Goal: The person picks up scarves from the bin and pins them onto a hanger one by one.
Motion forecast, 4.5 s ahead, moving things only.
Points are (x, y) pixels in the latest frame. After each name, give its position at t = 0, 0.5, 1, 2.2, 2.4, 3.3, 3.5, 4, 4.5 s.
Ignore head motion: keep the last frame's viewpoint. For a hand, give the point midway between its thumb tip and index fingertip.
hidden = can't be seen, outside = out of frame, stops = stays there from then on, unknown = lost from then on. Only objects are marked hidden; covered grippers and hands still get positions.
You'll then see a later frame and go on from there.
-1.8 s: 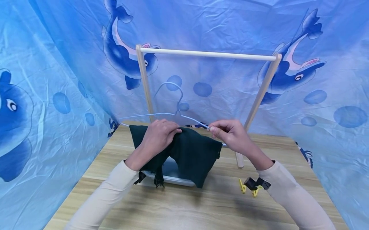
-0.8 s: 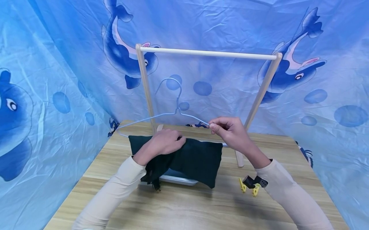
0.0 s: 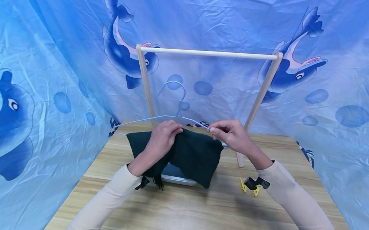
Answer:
light blue wire hanger: (179, 116) (176, 118) (179, 112) (181, 105) (181, 105) (185, 104) (187, 103) stops
dark green scarf: (178, 153) (177, 149) (177, 159) (178, 157) (177, 156) (182, 156) (184, 155) stops
left hand: (180, 130) (178, 124) (185, 134) (196, 145) (191, 144) (174, 140) (168, 140) (158, 137) (154, 137)
right hand: (207, 131) (205, 134) (208, 128) (209, 123) (210, 122) (213, 119) (214, 118) stops

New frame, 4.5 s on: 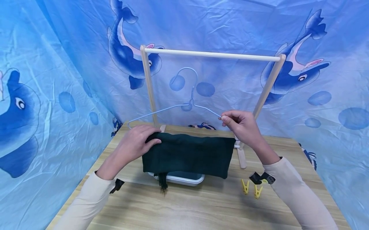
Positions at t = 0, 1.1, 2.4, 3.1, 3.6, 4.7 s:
dark green scarf: (187, 154) (187, 153) (186, 154) (184, 152) stops
left hand: (157, 138) (146, 115) (146, 117) (144, 115) (142, 113) (140, 115)
right hand: (219, 118) (218, 118) (218, 118) (224, 119) (248, 127) (259, 176)

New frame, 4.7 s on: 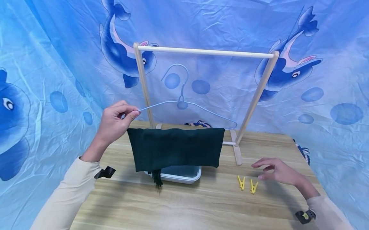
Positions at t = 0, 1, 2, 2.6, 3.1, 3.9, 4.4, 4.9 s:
yellow clothespin: (254, 187) (254, 187) (254, 185) (250, 160) (242, 143) (222, 123) (196, 124) (172, 121)
right hand: (253, 173) (251, 184) (253, 186) (251, 162) (244, 144) (226, 123) (197, 120) (171, 118)

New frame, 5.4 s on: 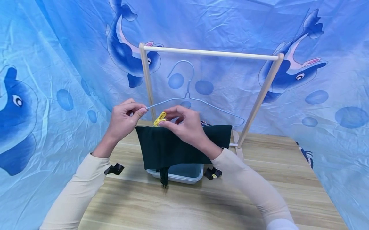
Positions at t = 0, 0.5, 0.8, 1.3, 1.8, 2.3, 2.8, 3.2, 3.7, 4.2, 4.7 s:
yellow clothespin: (160, 119) (151, 120) (147, 122) (147, 124) stops
right hand: (158, 119) (149, 119) (144, 120) (142, 121) (140, 122) (146, 120) (171, 121) (198, 126) (227, 143) (243, 157) (245, 171)

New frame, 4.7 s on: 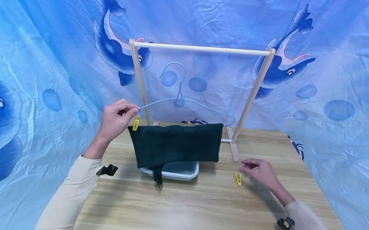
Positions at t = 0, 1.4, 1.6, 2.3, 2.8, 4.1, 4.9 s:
yellow clothespin: (238, 179) (238, 178) (238, 176) (240, 165) (244, 155) (236, 123) (224, 125)
right hand: (239, 167) (231, 176) (232, 176) (236, 166) (242, 154) (238, 122) (225, 123)

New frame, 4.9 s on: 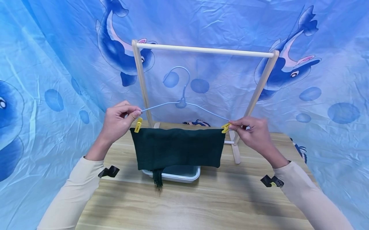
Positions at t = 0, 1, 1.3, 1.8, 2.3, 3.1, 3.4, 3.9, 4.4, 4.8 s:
light blue wire hanger: (183, 102) (184, 105) (185, 104) (185, 105) (184, 104) (184, 104) (185, 104) (187, 102) (192, 99) (201, 99)
dark green scarf: (178, 148) (178, 150) (179, 150) (179, 150) (179, 150) (179, 150) (180, 150) (181, 149) (184, 149) (191, 149)
yellow clothespin: (138, 125) (139, 127) (140, 127) (139, 127) (139, 126) (139, 126) (140, 127) (141, 125) (145, 122) (152, 121)
yellow clothespin: (227, 128) (225, 130) (226, 129) (226, 130) (225, 129) (225, 130) (227, 130) (229, 130) (234, 130) (242, 132)
left hand: (136, 112) (137, 114) (138, 114) (138, 114) (137, 113) (138, 114) (139, 114) (141, 112) (145, 110) (142, 103)
right hand: (227, 125) (223, 131) (224, 130) (233, 117) (218, 104) (203, 111) (205, 114) (208, 111) (213, 110) (222, 111)

